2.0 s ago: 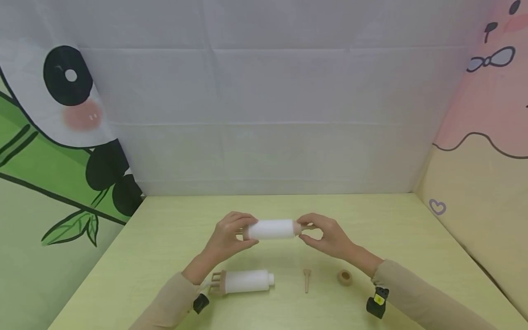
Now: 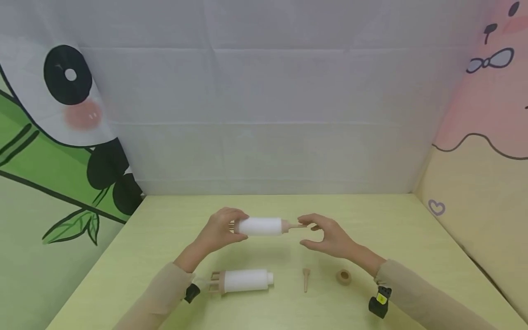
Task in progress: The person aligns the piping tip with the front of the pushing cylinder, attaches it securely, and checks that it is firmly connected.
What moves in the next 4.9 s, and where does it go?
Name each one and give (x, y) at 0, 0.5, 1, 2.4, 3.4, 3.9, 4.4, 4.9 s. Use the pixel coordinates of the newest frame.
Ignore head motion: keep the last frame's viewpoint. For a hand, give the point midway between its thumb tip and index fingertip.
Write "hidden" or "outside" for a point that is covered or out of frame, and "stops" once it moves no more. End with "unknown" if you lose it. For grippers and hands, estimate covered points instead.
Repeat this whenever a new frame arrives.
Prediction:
white piping syringe with beige nozzle: (259, 226) (247, 223) (245, 225) (244, 232) stops
left hand: (240, 227) (231, 224) (229, 225) (231, 225) (277, 235) (296, 254) (302, 268) (303, 275)
right hand: (292, 230) (295, 230) (295, 234) (298, 236) (309, 238) (323, 247) (328, 256) (331, 263)

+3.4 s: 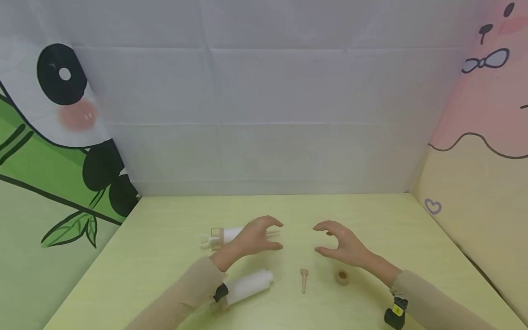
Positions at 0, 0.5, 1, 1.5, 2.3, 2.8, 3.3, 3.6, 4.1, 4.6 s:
long thin beige piping tip: (304, 280) (304, 280) (304, 280) (306, 282) (307, 279) (297, 268) (288, 258) (285, 252) (286, 244) (283, 234)
beige coupler ring: (342, 277) (342, 277) (342, 277) (342, 277) (342, 276) (342, 277) (339, 275) (328, 263) (300, 245) (290, 234)
left hand: (275, 235) (294, 254) (300, 268) (301, 275) (296, 265) (285, 257) (276, 247) (272, 243) (272, 235) (270, 225)
right hand: (307, 239) (321, 247) (326, 256) (329, 263) (329, 270) (330, 276) (328, 273) (316, 259) (289, 245) (280, 233)

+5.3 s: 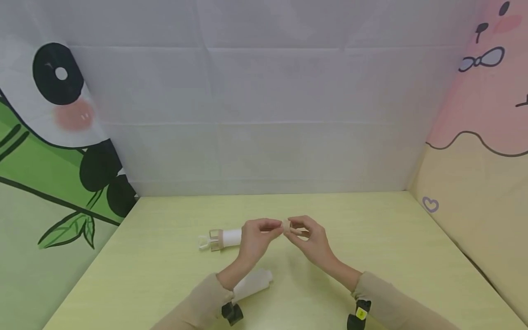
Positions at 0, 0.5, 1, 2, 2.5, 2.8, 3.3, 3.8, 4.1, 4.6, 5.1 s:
white piping syringe cylinder: (249, 286) (249, 286) (249, 286) (249, 286) (247, 290) (246, 289) (248, 272) (258, 254) (261, 247) stops
long thin beige piping tip: (292, 230) (296, 229) (299, 233) (318, 239) (319, 241) (319, 243) (321, 244) (316, 243) (312, 241) (306, 240) (303, 240)
beige coupler ring: (285, 226) (287, 228) (289, 230) (308, 236) (309, 238) (309, 240) (311, 241) (305, 241) (301, 239) (294, 239) (291, 239)
left hand: (276, 225) (278, 227) (275, 231) (237, 264) (230, 287) (232, 288) (234, 270) (243, 251) (247, 246) stops
right hand: (279, 227) (278, 227) (281, 229) (299, 235) (301, 237) (301, 239) (302, 240) (297, 241) (293, 239) (287, 239) (284, 239)

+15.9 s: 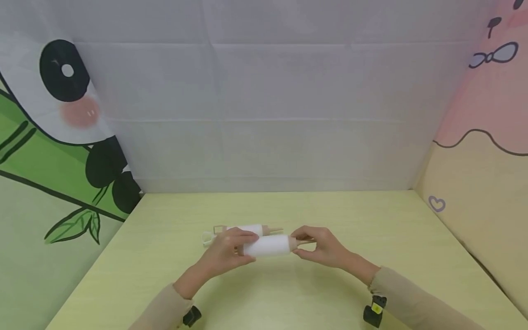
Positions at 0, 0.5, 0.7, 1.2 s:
white piping syringe cylinder: (266, 246) (256, 251) (249, 256) (243, 263)
long thin beige piping tip: (306, 242) (296, 248) (288, 253) (280, 260)
beige coupler ring: (293, 243) (283, 249) (275, 254) (268, 262)
left hand: (248, 249) (239, 253) (232, 257) (226, 264)
right hand: (286, 245) (289, 246) (294, 246) (303, 247)

